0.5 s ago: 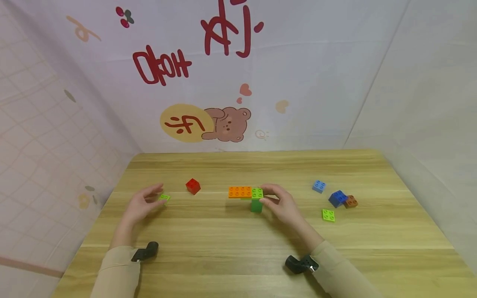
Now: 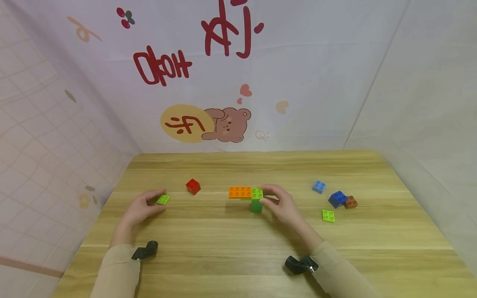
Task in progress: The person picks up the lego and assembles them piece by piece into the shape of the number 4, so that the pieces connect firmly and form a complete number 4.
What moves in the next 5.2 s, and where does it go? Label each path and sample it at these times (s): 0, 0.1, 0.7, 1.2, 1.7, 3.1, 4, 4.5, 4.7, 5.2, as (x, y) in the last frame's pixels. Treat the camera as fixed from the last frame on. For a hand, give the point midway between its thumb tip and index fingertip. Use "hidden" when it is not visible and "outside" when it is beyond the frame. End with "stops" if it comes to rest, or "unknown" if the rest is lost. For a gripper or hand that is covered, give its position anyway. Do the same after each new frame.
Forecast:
lime green square plate: (163, 199) (163, 199) (164, 199) (165, 199) (184, 197) (229, 198) hidden hidden hidden hidden
left hand: (164, 199) (164, 200) (164, 200) (165, 200) (184, 198) (230, 197) (234, 194) stops

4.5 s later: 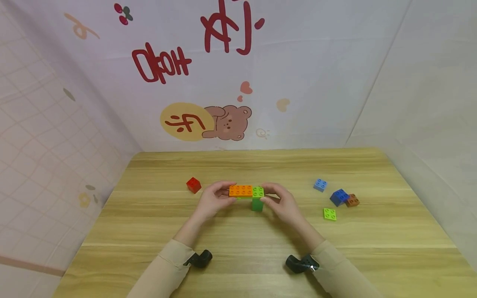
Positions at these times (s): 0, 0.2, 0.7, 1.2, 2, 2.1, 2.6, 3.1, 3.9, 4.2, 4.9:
right hand: (261, 193) (262, 193) (262, 194) (261, 193) (261, 193) (262, 193) (262, 193) (281, 197) (324, 211) (330, 213) (330, 215)

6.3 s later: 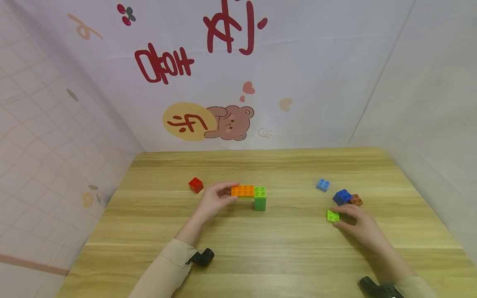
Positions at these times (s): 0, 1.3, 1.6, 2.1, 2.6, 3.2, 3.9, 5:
lime green square plate: (333, 216) (273, 195) (266, 191) (263, 189) stops
right hand: (334, 217) (274, 197) (267, 194) (263, 192) stops

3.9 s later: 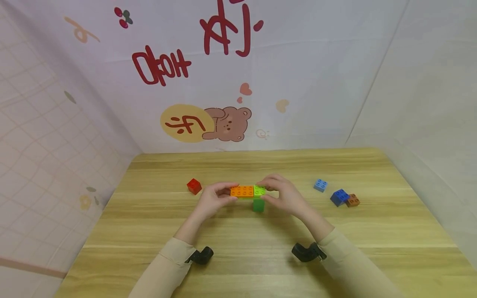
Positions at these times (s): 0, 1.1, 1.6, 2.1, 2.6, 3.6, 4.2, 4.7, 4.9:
right hand: (260, 193) (260, 194) (260, 193) (262, 193) (281, 202) (343, 199) (346, 197) (341, 198) (338, 197)

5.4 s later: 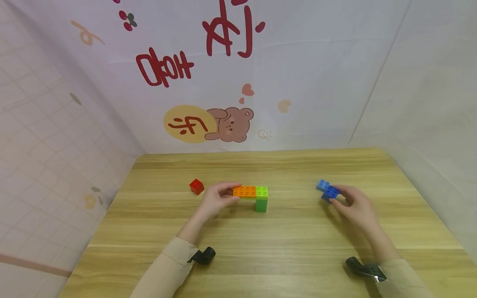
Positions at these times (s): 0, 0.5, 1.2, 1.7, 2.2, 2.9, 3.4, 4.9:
dark blue brick: (330, 194) (323, 194) (312, 198) (300, 196) (281, 188) (263, 186) stops
right hand: (334, 195) (326, 196) (313, 199) (301, 196) (284, 186) (263, 184) stops

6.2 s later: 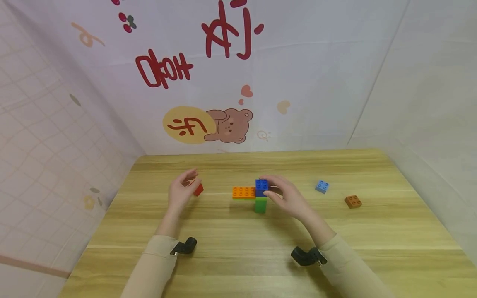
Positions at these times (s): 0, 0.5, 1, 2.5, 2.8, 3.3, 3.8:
red brick: (198, 190) (198, 190) (196, 187) (226, 180) (232, 183) (235, 186) (237, 186)
left hand: (199, 175) (195, 181) (196, 184) (226, 179) (233, 181) (237, 184) (238, 185)

